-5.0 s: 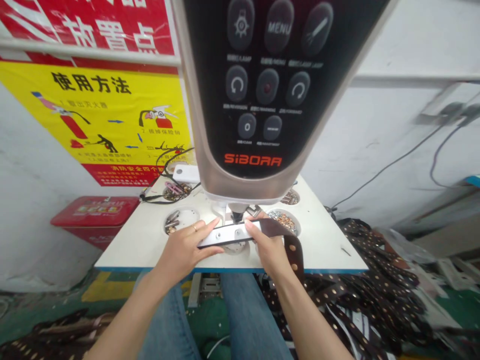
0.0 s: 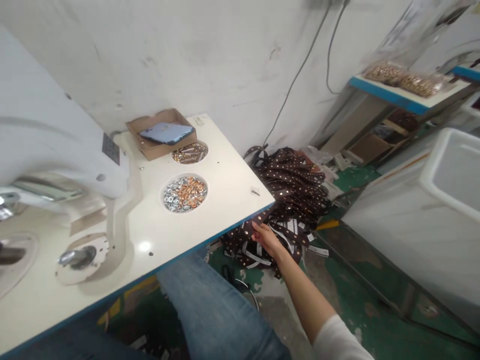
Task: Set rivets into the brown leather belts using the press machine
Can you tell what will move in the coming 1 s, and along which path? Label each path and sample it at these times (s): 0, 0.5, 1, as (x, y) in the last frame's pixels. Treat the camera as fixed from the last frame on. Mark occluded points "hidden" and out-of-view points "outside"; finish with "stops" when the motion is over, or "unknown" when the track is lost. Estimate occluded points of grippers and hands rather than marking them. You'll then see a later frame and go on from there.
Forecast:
brown studded leather belt: (249, 232) (244, 309) (153, 308)

